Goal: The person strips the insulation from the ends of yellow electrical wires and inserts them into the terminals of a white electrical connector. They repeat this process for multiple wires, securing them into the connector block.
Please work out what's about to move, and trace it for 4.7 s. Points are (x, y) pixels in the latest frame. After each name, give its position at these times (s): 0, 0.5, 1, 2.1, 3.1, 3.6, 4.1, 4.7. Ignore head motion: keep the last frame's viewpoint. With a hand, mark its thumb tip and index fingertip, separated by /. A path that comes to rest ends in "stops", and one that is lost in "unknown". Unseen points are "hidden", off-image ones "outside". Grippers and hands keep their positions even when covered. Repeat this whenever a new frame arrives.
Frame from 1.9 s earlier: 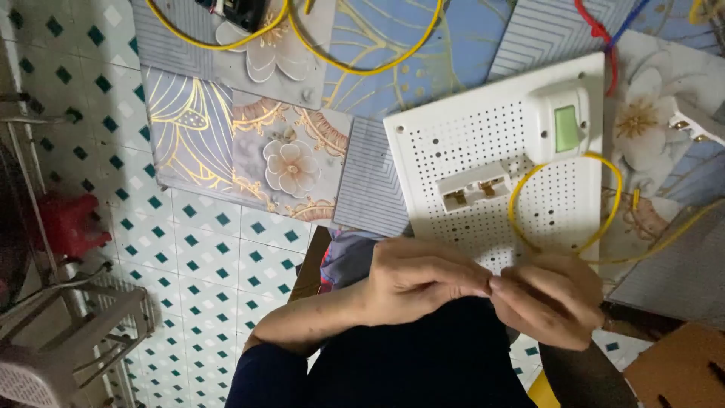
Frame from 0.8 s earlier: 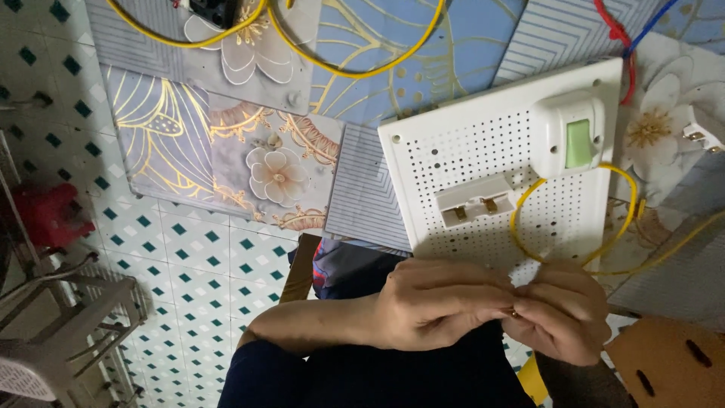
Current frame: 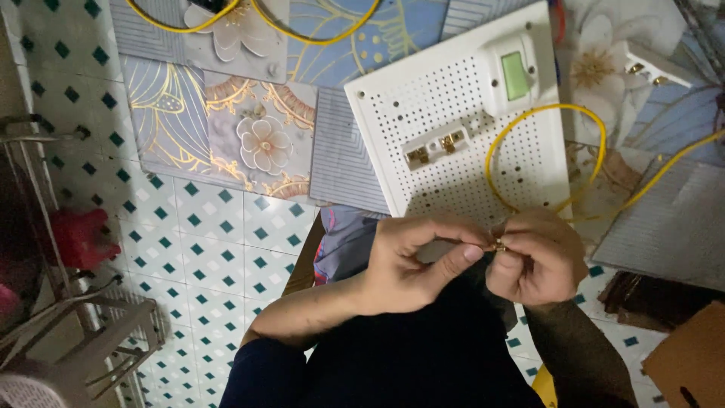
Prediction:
white connector block with brass terminals: (435, 147) (446, 155) (453, 270) (425, 173) stops
long looped yellow wire: (561, 107) (570, 103) (569, 101) (559, 139) (513, 164) (519, 166) (515, 160) (516, 160)
small brass screw: (498, 246) (504, 238) (509, 230) hidden hidden (479, 283) (476, 285) (474, 280)
left hand: (483, 244)/(484, 237) (452, 171)/(452, 139) (436, 273)/(466, 244) (471, 255)/(465, 249) (456, 290)/(456, 283) (467, 284)/(455, 293) (471, 277)/(479, 272) (470, 268)/(480, 264)
right hand: (502, 257)/(502, 237) (525, 242)/(527, 224) (516, 235)/(524, 219) (469, 254)/(472, 246) (485, 272)/(484, 269) (482, 269)/(483, 267) (477, 271)/(481, 270) (475, 263)/(480, 265)

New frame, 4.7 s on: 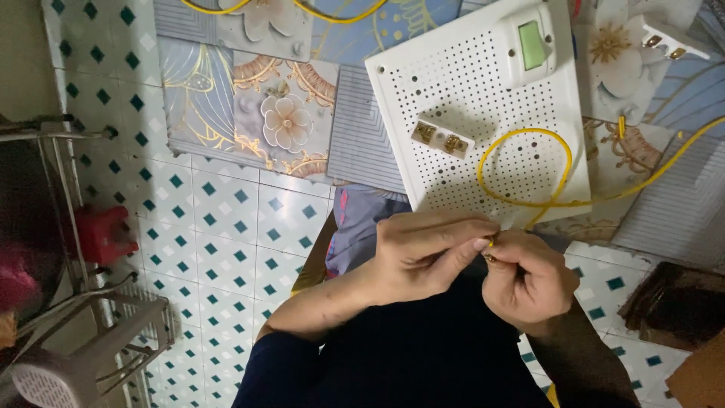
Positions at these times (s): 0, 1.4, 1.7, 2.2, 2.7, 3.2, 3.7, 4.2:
long looped yellow wire: (535, 130) (559, 131) (536, 144) (558, 150) (559, 156) (546, 160) (569, 157) (573, 154)
left hand: (487, 235)/(498, 229) (468, 210)/(478, 208) (459, 227)/(463, 224) (474, 238)/(473, 238) (469, 248)/(485, 248) (442, 218)/(449, 222) (477, 235)/(483, 225) (460, 239)/(457, 262)
right hand: (491, 241)/(496, 244) (503, 237)/(496, 239) (462, 251)/(458, 249) (502, 266)/(489, 260) (506, 272)/(483, 268) (522, 267)/(496, 262) (512, 258)/(486, 256) (493, 268)/(502, 265)

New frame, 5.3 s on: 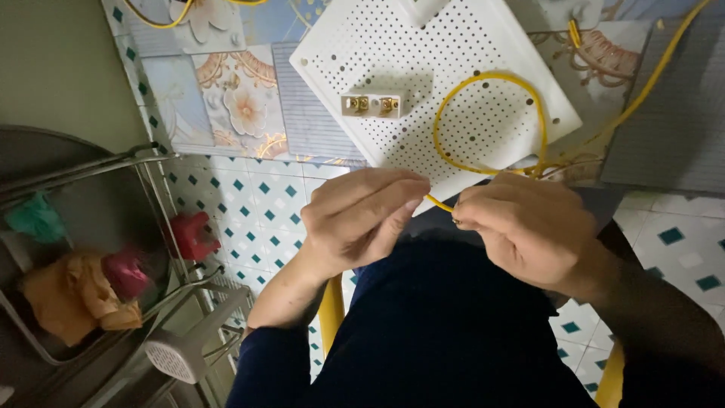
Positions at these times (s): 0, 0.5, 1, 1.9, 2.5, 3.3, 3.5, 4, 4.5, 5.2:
long looped yellow wire: (498, 75) (513, 68) (510, 124) (487, 43) (487, 45) (504, 38) (512, 41) (529, 31) (513, 33) (501, 54)
left hand: (414, 200)/(423, 189) (437, 216)/(443, 198) (435, 159)/(433, 145) (412, 149)/(415, 146) (419, 147)/(408, 142) (408, 136)/(412, 123) (407, 133)/(421, 115) (425, 167)/(418, 141) (446, 182)/(434, 167) (438, 208)/(453, 186)
right hand: (461, 207)/(459, 210) (484, 195)/(483, 193) outside (436, 144)/(423, 143) (429, 143)/(429, 138) (448, 137)/(435, 122) (454, 129)/(438, 126) (461, 151)/(454, 156) (465, 173)/(462, 173) (476, 196)/(468, 190)

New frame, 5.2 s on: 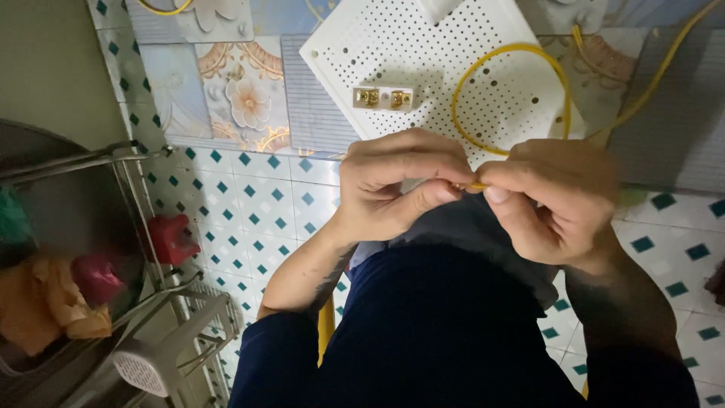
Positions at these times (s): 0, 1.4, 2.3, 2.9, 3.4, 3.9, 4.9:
white connector block with brass terminals: (384, 97) (384, 97) (384, 97) (384, 97) (384, 97) (384, 97) (411, 183)
long looped yellow wire: (521, 46) (539, 65) (555, 72) (550, 72) (536, 77) (527, 85) (540, 66)
left hand: (455, 195)/(470, 174) (442, 135)/(434, 151) (453, 161)/(447, 168) (441, 174)/(449, 156) (451, 177)/(463, 161) (452, 185)/(450, 155) (415, 185)/(392, 175)
right hand: (489, 186)/(479, 182) (499, 145)/(484, 165) (519, 147)/(481, 146) (499, 163)/(490, 158) (489, 173)/(480, 165) (467, 170)/(468, 165) (469, 203)/(461, 190)

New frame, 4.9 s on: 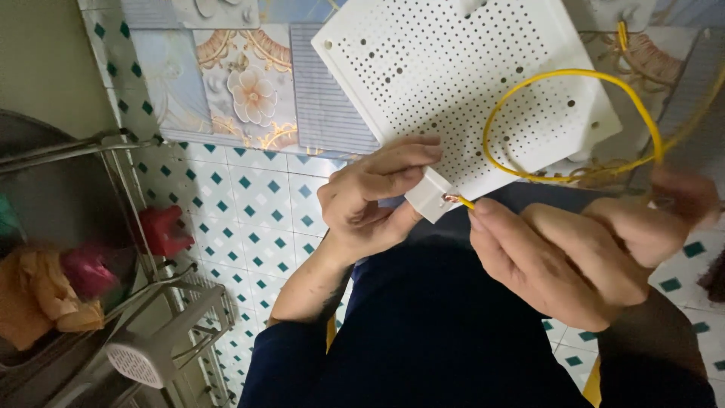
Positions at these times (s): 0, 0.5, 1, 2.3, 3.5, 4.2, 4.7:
white connector block with brass terminals: (428, 194) (431, 196) (437, 200) (453, 215) (409, 125) stops
long looped yellow wire: (578, 73) (580, 76) (569, 66) (503, 89) (495, 71) (521, 62) (508, 85)
left hand: (432, 196)/(408, 186) (431, 205)/(420, 188) (434, 216)/(430, 188) (463, 236)/(479, 200) (476, 205)/(472, 165) (441, 173)/(459, 165) (455, 196)/(454, 172)
right hand: (491, 217)/(482, 203) (489, 228)/(485, 201) (497, 195)/(487, 198) (513, 201)/(517, 193) (502, 186)/(514, 176) (503, 188)/(506, 185) (489, 194)/(491, 201)

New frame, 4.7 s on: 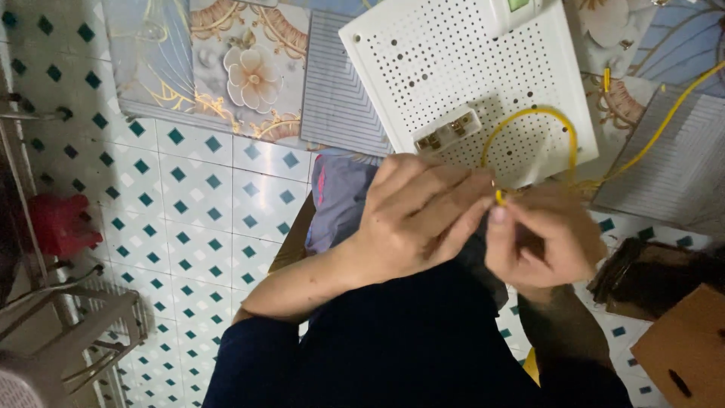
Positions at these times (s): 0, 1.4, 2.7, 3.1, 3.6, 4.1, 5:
white connector block with brass terminals: (447, 131) (468, 179) (469, 184) (464, 184) (479, 182) (489, 187) (482, 196)
long looped yellow wire: (538, 109) (561, 80) (550, 94) (554, 105) (559, 103) (560, 108) (560, 112)
left hand: (489, 202)/(488, 180) (460, 193)/(464, 165) (460, 176)/(485, 171) (472, 204)/(484, 157) (489, 179)/(491, 169) (492, 182)/(500, 169) (490, 201)/(489, 186)
right hand: (498, 203)/(500, 210) (493, 194)/(509, 194) (498, 217)/(508, 237) (511, 198)/(520, 193) (529, 194)/(536, 199) (524, 191)/(530, 187) (518, 198)/(532, 194)

